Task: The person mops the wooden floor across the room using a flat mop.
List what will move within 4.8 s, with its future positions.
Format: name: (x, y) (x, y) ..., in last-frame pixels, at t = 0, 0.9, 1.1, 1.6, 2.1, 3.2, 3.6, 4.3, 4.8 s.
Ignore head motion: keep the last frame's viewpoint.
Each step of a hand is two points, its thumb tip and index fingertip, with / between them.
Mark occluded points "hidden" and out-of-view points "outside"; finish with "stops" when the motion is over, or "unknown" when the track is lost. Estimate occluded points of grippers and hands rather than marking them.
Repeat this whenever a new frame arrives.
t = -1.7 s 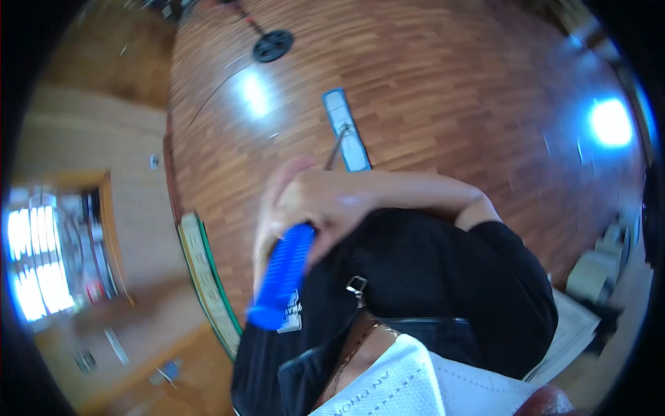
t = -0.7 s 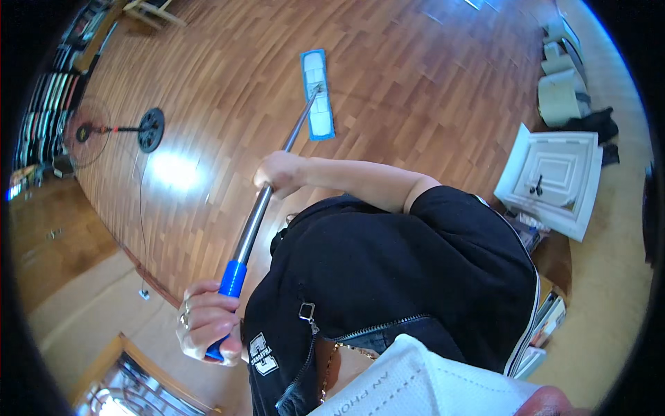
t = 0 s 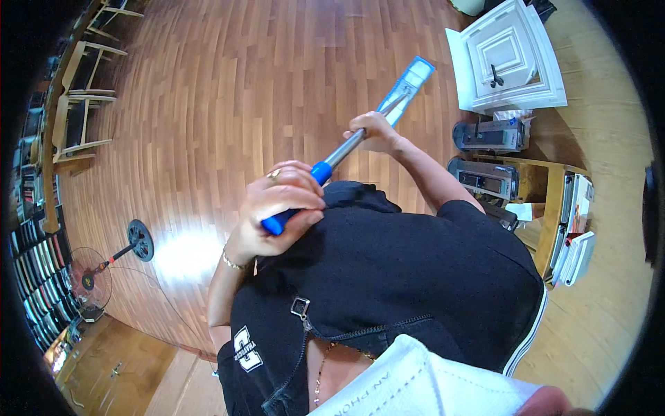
flat mop with blue handle and pad: (403, 96) (303, 93) (221, 139) (151, 211) (146, 131) (378, 1) (402, 23) (349, 131) (316, 235)
left hand: (321, 215)/(319, 208) (243, 352)/(234, 344) (245, 397)/(241, 386) (193, 329)/(193, 331) (149, 267)/(151, 269) (297, 60)/(302, 47) (287, 67)/(293, 55) (158, 164)/(163, 151) (217, 190)/(222, 193)
right hand: (344, 138)/(359, 137) (273, 198)/(273, 193) (245, 245)/(243, 238) (203, 264)/(199, 262) (179, 198)/(176, 194) (331, 46)/(340, 45) (344, 56)/(353, 58) (299, 132)/(307, 143) (319, 197)/(322, 210)

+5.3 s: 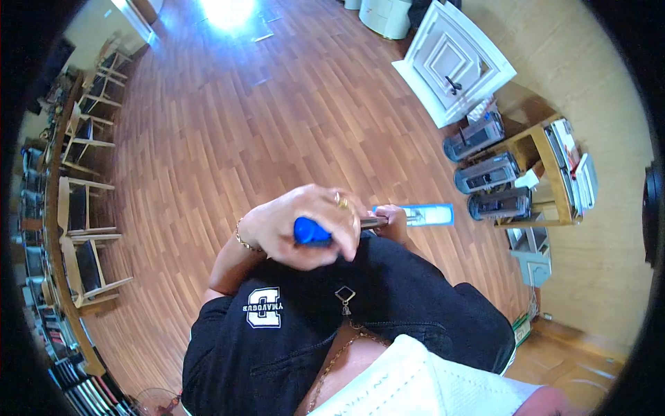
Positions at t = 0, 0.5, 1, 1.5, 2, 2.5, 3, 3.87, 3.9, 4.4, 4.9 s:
flat mop with blue handle and pad: (415, 215) (362, 92) (291, 96) (244, 210) (209, 188) (210, 86) (205, 65) (204, 233) (205, 235) (179, 224) (158, 241)
left hand: (336, 256)/(348, 256) (354, 152)/(357, 149) (306, 156)/(302, 138) outside (223, 307)/(209, 308) (257, 164)/(231, 139) (259, 222)/(245, 220) (331, 198)/(323, 192) (335, 201)/(327, 196) (268, 173)/(267, 172) (221, 204)/(223, 202)
right hand: (367, 212)/(378, 221) (342, 131)/(344, 122) (280, 148)/(286, 142) (257, 287)/(254, 279) (228, 258)/(219, 248) (232, 111)/(233, 104) (212, 101)/(216, 92) (449, 235)/(430, 188) (468, 239)/(449, 192) (298, 164)/(300, 161) (252, 224)/(244, 221)

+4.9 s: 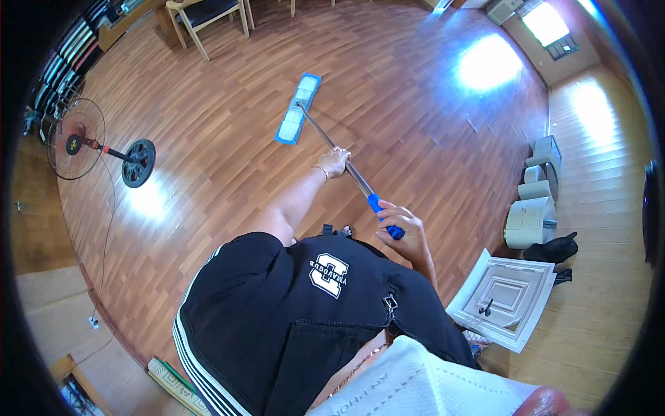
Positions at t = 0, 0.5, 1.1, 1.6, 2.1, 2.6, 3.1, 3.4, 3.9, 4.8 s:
flat mop with blue handle and pad: (299, 107) (220, 136) (153, 232) (162, 260) (269, 157) (391, 130) (347, 155) (263, 203) (193, 254) (454, 255)
left hand: (346, 163)/(347, 164) (292, 160)/(293, 158) (215, 215)/(215, 214) (228, 243)/(222, 246) (344, 211)/(336, 205) (399, 189)/(402, 187) (398, 214)/(399, 205) (345, 232)/(341, 223) (255, 240)/(247, 244) (418, 268)/(424, 256)
right hand: (380, 232)/(382, 226) (349, 201)/(345, 194) (257, 250)/(255, 245) (270, 276)/(272, 271) (419, 288)/(425, 279) (425, 257)/(435, 248) (508, 300)/(507, 266) (496, 318)/(480, 278) (321, 302)/(320, 301) (474, 372)/(483, 362)

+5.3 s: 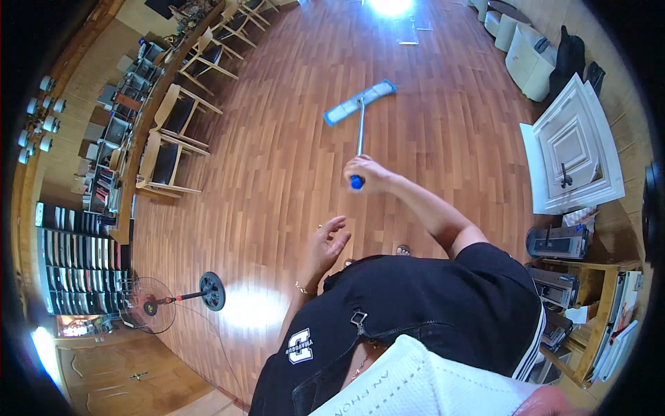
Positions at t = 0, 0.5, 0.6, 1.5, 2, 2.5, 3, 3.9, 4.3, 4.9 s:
flat mop with blue handle and pad: (361, 102) (356, 120) (357, 148) (333, 304) (388, 188) (429, 120) (452, 181) (420, 395) outside outside
left hand: (347, 234)/(341, 217) (329, 260)/(315, 234) (311, 270)/(287, 241) (173, 408)/(169, 388) (256, 325)/(251, 318) (392, 229)/(386, 216) (367, 277)/(364, 267) (302, 393)/(304, 383) outside outside
right hand: (352, 190)/(354, 183) (329, 214)/(329, 202) (302, 248)/(299, 234) (273, 330)/(277, 324) (331, 246)/(332, 243) (397, 174)/(399, 171) (392, 207)/(405, 208) (384, 337)/(390, 341) (383, 405)/(386, 407) outside

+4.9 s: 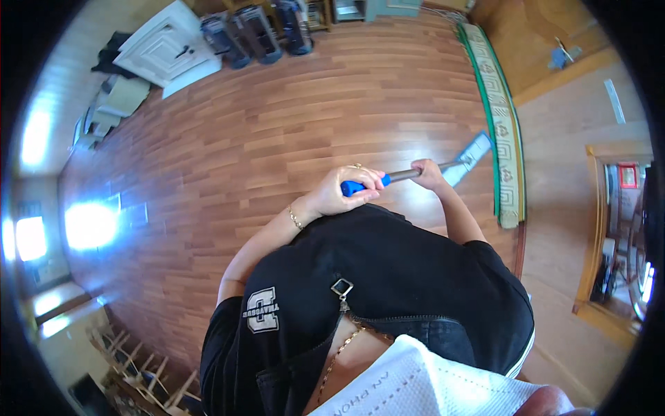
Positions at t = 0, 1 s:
flat mop with blue handle and pad: (465, 160) (197, 259)
left hand: (376, 199)/(373, 195) (229, 388)/(224, 389)
right hand: (411, 178)/(420, 174) (229, 301)/(228, 295)

